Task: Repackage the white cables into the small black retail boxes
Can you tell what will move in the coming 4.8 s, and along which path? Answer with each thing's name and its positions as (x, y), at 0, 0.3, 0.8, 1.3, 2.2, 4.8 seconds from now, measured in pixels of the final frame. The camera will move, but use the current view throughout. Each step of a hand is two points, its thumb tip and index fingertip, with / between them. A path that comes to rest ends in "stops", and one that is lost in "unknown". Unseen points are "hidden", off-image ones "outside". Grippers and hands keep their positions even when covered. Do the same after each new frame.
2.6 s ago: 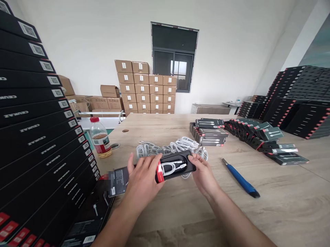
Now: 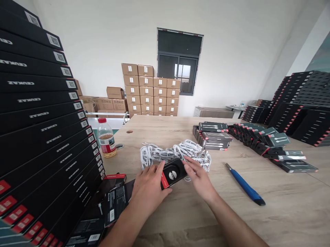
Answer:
small black retail box with red stripe: (135, 195) (151, 186) (157, 178) (174, 180) (176, 185) (91, 225)
left hand: (167, 186)/(165, 161) (173, 183)/(172, 156) (163, 165)/(149, 154) (165, 170)/(172, 167) (169, 176)/(178, 174) unknown
right hand: (184, 165)/(180, 162) (176, 175)/(170, 167) (171, 193)/(178, 161) (188, 173)/(184, 164) (190, 175)/(186, 173) (108, 198)/(115, 174)

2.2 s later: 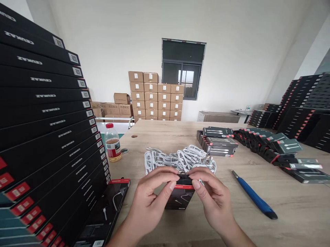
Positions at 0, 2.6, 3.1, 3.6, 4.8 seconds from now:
small black retail box with red stripe: (180, 192) (97, 229) (96, 232) (102, 206) (102, 206)
right hand: (194, 182)/(190, 180) (114, 202)/(120, 179) outside/(101, 215) (138, 198)/(138, 177) (181, 204)/(170, 203)

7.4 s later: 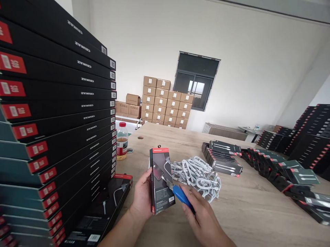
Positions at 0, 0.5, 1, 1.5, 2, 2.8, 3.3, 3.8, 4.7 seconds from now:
small black retail box with red stripe: (162, 180) (162, 179) (164, 180) (177, 204) (172, 209) (171, 183) (166, 176) (176, 178) (193, 181)
blue utility knife: (181, 196) (181, 199) (181, 196) (193, 186) (191, 188) (194, 190) (182, 198) (208, 190) (216, 192)
left hand: (156, 167)/(164, 166) (155, 167)/(163, 167) (160, 167)/(172, 172) (175, 178)/(186, 195) (174, 183)/(183, 206) (172, 179)/(170, 171) (175, 186)/(171, 175) unknown
right hand: (185, 204)/(180, 185) (184, 205)/(178, 189) (184, 203)/(179, 186) (194, 192)/(193, 177) (197, 194)/(193, 178) (193, 194)/(191, 181) (183, 206)/(180, 189) (202, 181)/(204, 175) (211, 181)/(209, 185)

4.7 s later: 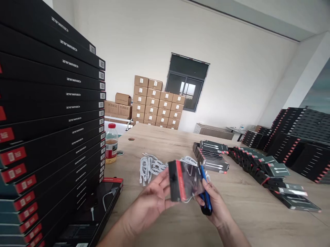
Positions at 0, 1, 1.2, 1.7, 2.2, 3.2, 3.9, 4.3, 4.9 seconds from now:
small black retail box with red stripe: (185, 181) (160, 190) (162, 193) (172, 203) (182, 216) (180, 188) (162, 177) (165, 179) (167, 195)
blue utility knife: (205, 190) (175, 200) (174, 199) (178, 190) (206, 174) (248, 216) stops
clear plastic wrap: hidden hidden hidden hidden hidden (177, 193) (156, 180) (159, 177) (175, 215)
right hand: (202, 180)/(199, 184) (175, 208)/(171, 193) (174, 208)/(170, 193) (177, 196)/(176, 184) (202, 177)/(205, 170) (194, 176)/(190, 179) (183, 187)/(183, 202) (183, 186)/(183, 200) (176, 201)/(179, 201)

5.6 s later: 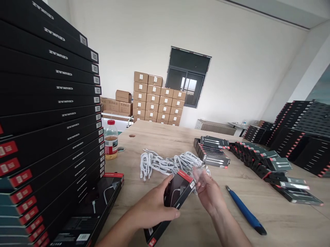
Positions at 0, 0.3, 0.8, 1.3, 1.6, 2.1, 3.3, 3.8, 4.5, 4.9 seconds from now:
small black retail box with red stripe: (173, 202) (174, 197) (184, 195) (182, 192) (174, 183) (160, 190) (168, 192) (165, 183) (160, 182) (161, 183)
clear plastic wrap: (199, 176) (229, 177) outside hidden hidden hidden hidden hidden hidden hidden
left hand: (177, 213)/(177, 174) (170, 215)/(175, 175) (182, 205)/(183, 175) (179, 198)/(185, 175) (168, 189)/(181, 171) (173, 197)/(184, 179) (178, 206)/(184, 176) (174, 197)/(182, 178) (170, 197)/(186, 182) (170, 198)/(189, 183)
right hand: (201, 169)/(202, 171) (231, 168)/(232, 171) outside outside (224, 180)/(215, 177) (177, 187)/(173, 192) (185, 187)/(184, 174) (183, 194)/(178, 179) (179, 199)/(177, 192) (183, 199)/(179, 191)

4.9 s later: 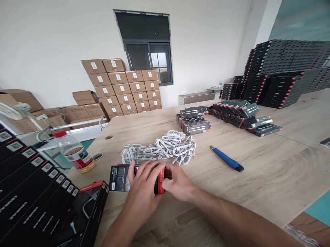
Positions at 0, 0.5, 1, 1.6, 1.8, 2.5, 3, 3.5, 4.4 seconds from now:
small black retail box with red stripe: (138, 178) (144, 178) (134, 179) (126, 182) (128, 182) (120, 201) (126, 202) (133, 192) (136, 183)
coiled white cable: hidden hidden hidden hidden hidden (162, 170) (179, 142) hidden hidden
left hand: (153, 187)/(167, 165) (157, 185)/(165, 167) (153, 180)/(154, 162) (148, 178)/(152, 161) (147, 179)/(152, 160) (150, 184)/(150, 162) (154, 187)/(153, 164) (159, 182)/(153, 154) (141, 174)/(123, 158)
right hand: (164, 182)/(158, 177) (167, 178)/(162, 176) (159, 175)/(157, 163) (161, 174)/(151, 169) (158, 173)/(159, 171) (173, 162)/(172, 163) (186, 142)/(185, 138) (163, 164)/(159, 162) (159, 175)/(157, 165)

